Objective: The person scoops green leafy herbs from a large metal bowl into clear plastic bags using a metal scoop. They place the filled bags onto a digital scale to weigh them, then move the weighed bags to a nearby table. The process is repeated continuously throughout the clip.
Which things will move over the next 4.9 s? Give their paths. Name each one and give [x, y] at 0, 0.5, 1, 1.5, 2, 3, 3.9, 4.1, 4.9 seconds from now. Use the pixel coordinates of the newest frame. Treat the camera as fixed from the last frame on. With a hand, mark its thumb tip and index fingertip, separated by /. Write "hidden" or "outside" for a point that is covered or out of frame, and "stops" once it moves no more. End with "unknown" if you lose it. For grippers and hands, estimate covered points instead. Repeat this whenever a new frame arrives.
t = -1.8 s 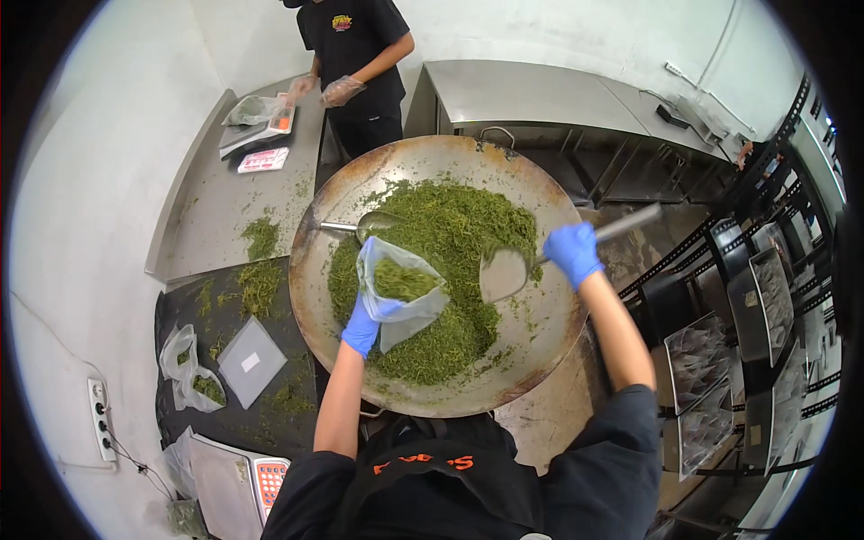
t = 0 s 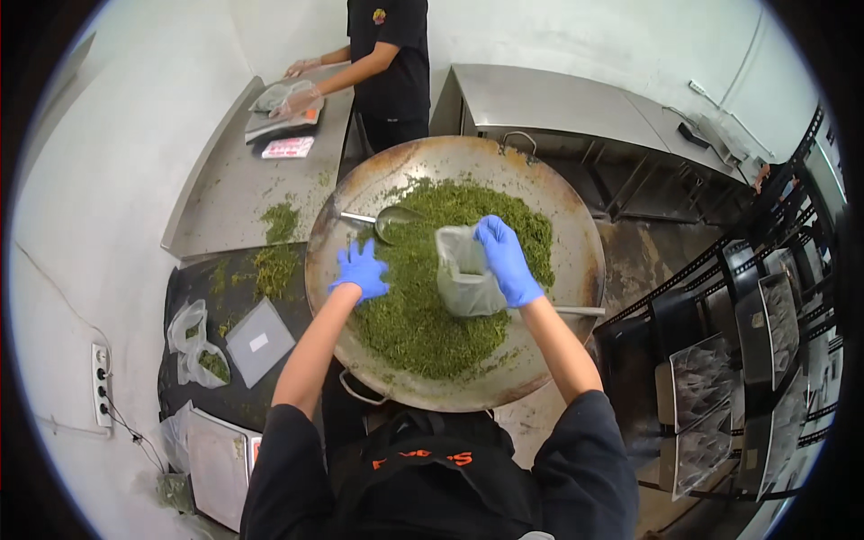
clear plastic bag of herbs: [467, 273] [459, 266] [258, 296] [202, 475] [223, 458] stops
handful of green herbs: hidden hidden hidden hidden hidden hidden [447, 301] [448, 303] [230, 385]
left hand: [397, 278]/[389, 259] [411, 223]/[412, 226] [189, 309]/[180, 295] [177, 443]/[170, 445] [333, 447]/[283, 433] [311, 450]/[276, 442] [325, 433]/[314, 421] [325, 433]/[313, 421] [325, 472]/[313, 465]
right hand: [481, 229]/[478, 235] [500, 218]/[502, 220] [238, 233]/[250, 230] [149, 415]/[145, 401] [264, 343]/[265, 340] [231, 371]/[228, 364] [441, 289]/[446, 281] [444, 287]/[443, 282] [221, 372]/[219, 378]

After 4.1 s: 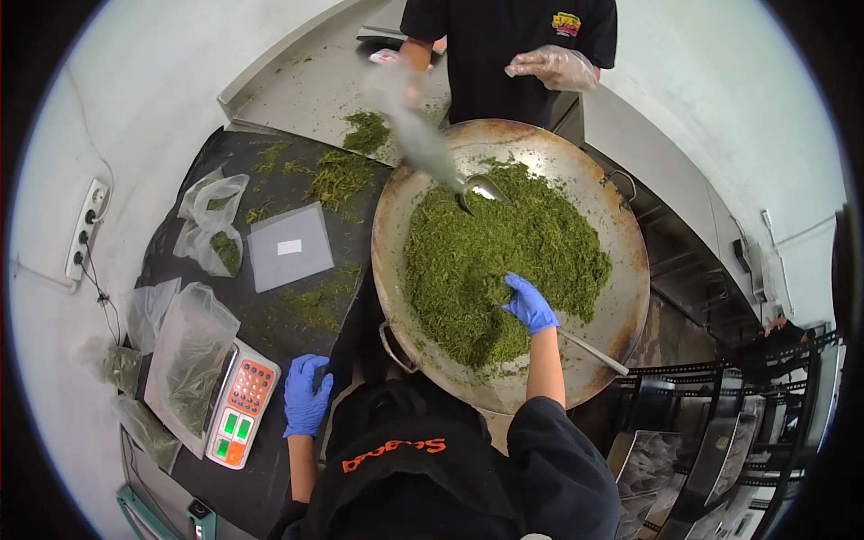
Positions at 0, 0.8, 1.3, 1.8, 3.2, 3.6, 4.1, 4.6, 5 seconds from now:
handful of green herbs: [499, 293] [243, 289] hidden hidden hidden hidden hidden hidden hidden
left hand: [331, 378]/[324, 361] [312, 416]/[301, 406] [309, 429]/[298, 421] [308, 422]/[297, 414] [319, 402]/[319, 399] [306, 438]/[305, 436] [313, 423]/[312, 420] stops
right hand: [506, 277]/[502, 270] [240, 271]/[231, 275] [217, 294]/[211, 296] [219, 278]/[214, 278] [222, 310]/[211, 309] [192, 377]/[183, 367] [191, 360]/[194, 360] [208, 325]/[212, 323] [199, 335]/[200, 338]

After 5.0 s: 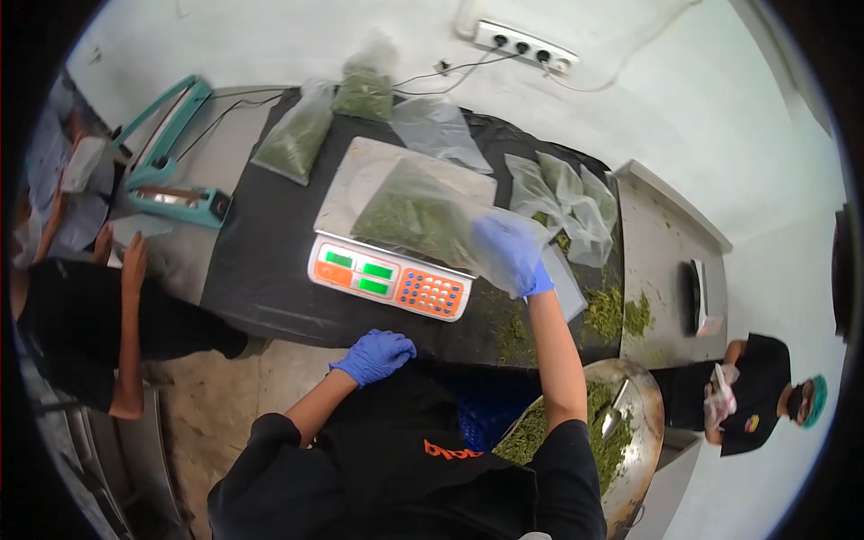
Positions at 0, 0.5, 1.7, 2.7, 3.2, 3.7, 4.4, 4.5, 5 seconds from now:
clear plastic bag of herbs: [435, 223] [430, 220] [287, 120] stops
clear plastic bag of herbs: [567, 193] [567, 193] [567, 193] [578, 179] [533, 115] [244, 196] [268, 159] stops
clear plastic bag of herbs: [599, 198] [599, 198] [599, 198] [599, 198] [599, 198] [599, 198] [629, 177] [603, 176] [264, 256]
left hand: [407, 357]/[409, 355] [396, 350]/[396, 347] [483, 267]/[510, 236] [293, 85]/[257, 79] [528, 129]/[522, 83] [248, 157]/[241, 152] [422, 188]/[388, 109] [493, 244]/[472, 128] [232, 205]/[229, 195]
right hand: [485, 231]/[476, 228] [456, 225]/[458, 217] [576, 448]/[578, 450] [600, 192]/[600, 185] [566, 108]/[561, 77] [583, 267]/[612, 238] [673, 162]/[670, 152] [648, 157]/[642, 149] [438, 271]/[422, 234]

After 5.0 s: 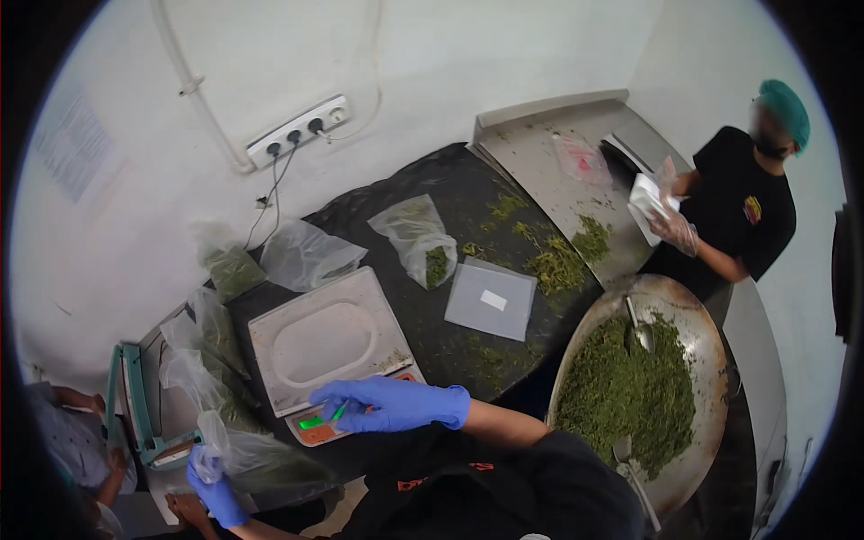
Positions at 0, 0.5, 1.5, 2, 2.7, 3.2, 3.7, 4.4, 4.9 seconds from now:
empty clear plastic bag: hidden hidden [505, 341] [488, 411] [525, 405] [533, 442] [585, 413] [567, 420] [565, 428]
left hand: [213, 451]/[207, 443] [261, 350]/[234, 349] [508, 370]/[512, 361] [489, 387]/[481, 379] [459, 419]/[464, 408] [513, 429]/[534, 427] [581, 439]/[577, 430] [547, 404]/[558, 394] [551, 431]/[559, 397]
right hand: [345, 428]/[321, 402] [489, 414]/[483, 401] [527, 353]/[532, 350] [487, 388]/[510, 386] [559, 401]/[562, 400] [565, 432]/[548, 418] [615, 446]/[612, 433] [623, 462]/[612, 457] [650, 462]/[640, 476]

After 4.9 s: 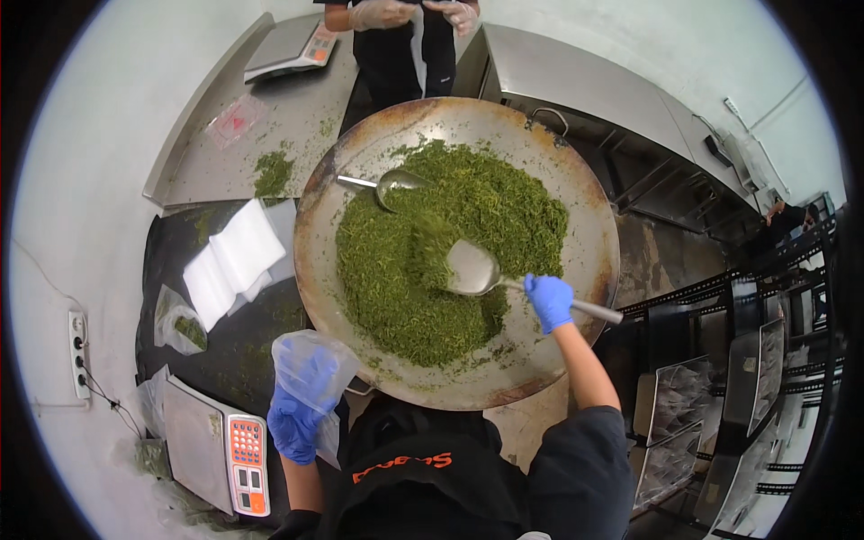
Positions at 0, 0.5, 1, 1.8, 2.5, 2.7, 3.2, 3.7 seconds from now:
long-handled metal scoop: [527, 286] [542, 286] [544, 292] [544, 292] [546, 290] [553, 290] [495, 320] [554, 282]
empty clear plastic bag: [315, 374] [267, 394] [264, 415] [244, 436] [246, 369] [259, 344] [268, 354] [346, 264]
left hand: [283, 398]/[289, 352] [245, 420]/[241, 392] [271, 432]/[238, 413] [244, 445]/[220, 431] [261, 393]/[226, 363] [255, 364]/[234, 333] [275, 378]/[241, 345] [357, 297]/[316, 224]
right hand: [530, 275]/[539, 293] [532, 281]/[539, 288] [398, 223]/[391, 216] [283, 288]/[276, 279] [545, 282]/[556, 291] [556, 276]/[567, 289] [480, 299]/[490, 315] [560, 265]/[569, 287]

